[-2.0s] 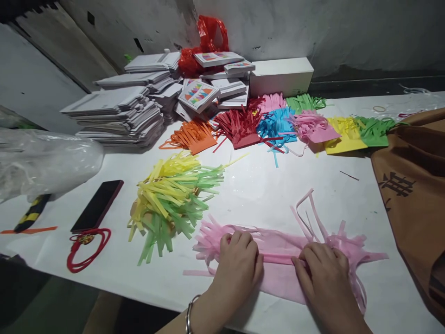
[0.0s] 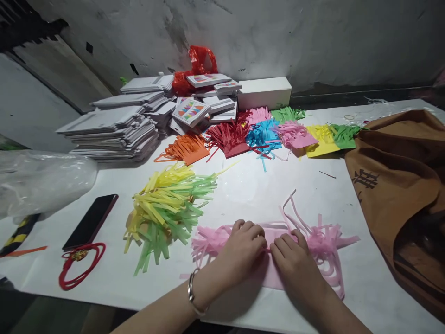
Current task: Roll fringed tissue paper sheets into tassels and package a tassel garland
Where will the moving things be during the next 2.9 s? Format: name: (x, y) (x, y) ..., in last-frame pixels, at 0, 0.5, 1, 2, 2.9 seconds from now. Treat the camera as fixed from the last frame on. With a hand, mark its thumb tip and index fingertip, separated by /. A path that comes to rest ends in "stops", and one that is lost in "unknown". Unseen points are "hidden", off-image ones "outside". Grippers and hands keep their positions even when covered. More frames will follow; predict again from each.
pink fringed tissue sheet: (268, 243) outside outside outside (444, 320)
left hand: (264, 247)/(268, 255) (250, 258)/(264, 239) outside outside (419, 237)/(423, 248)
right hand: (281, 251)/(273, 260) outside outside outside outside

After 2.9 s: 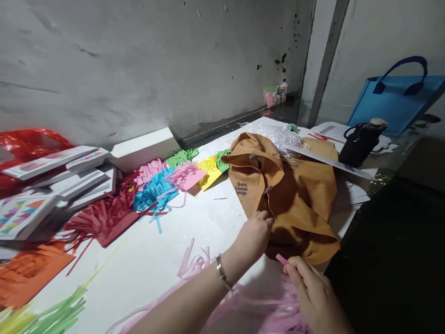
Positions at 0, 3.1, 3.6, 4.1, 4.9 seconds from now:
pink fringed tissue sheet: (278, 297) outside outside outside outside
pink fringed tissue sheet: (188, 283) (188, 283) (188, 283) (188, 283) (167, 331)
left hand: (269, 225)/(275, 231) outside outside outside outside

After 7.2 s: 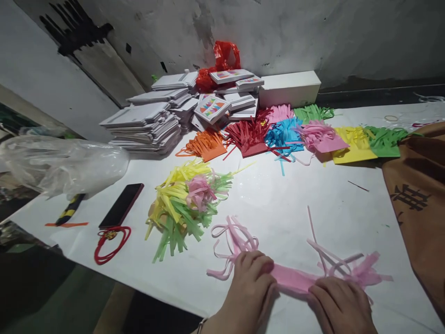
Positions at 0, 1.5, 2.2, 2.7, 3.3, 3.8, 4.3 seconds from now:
pink fringed tissue sheet: (292, 279) (294, 278) (287, 277) (297, 276) (293, 268) outside outside
left hand: (273, 278)/(278, 283) (271, 266)/(277, 274) (280, 273)/(280, 279) (275, 267)/(278, 273) (281, 262)/(284, 272) unknown
right hand: (318, 291)/(311, 290) (317, 274)/(314, 279) (302, 280)/(292, 280) (319, 275)/(315, 282) (309, 275)/(298, 277) outside/(390, 322) (410, 311)/(435, 301)

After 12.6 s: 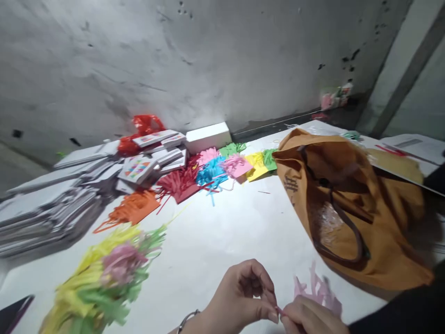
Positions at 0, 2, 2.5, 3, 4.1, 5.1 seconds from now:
pink fringed tissue sheet: (306, 302) (183, 284) (51, 309) stops

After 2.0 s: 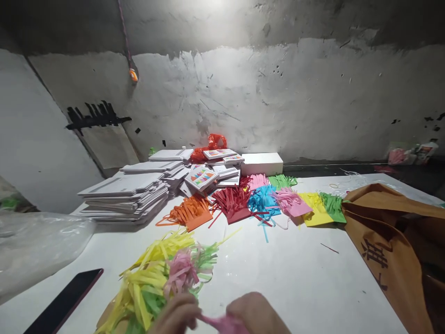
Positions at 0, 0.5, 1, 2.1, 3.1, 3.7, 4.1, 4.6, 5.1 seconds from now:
pink fringed tissue sheet: (222, 324) (122, 287) stops
right hand: (236, 322)/(237, 305) (271, 223)/(273, 218) (281, 210)/(283, 206) (272, 217)/(275, 217) (273, 214)/(275, 213) stops

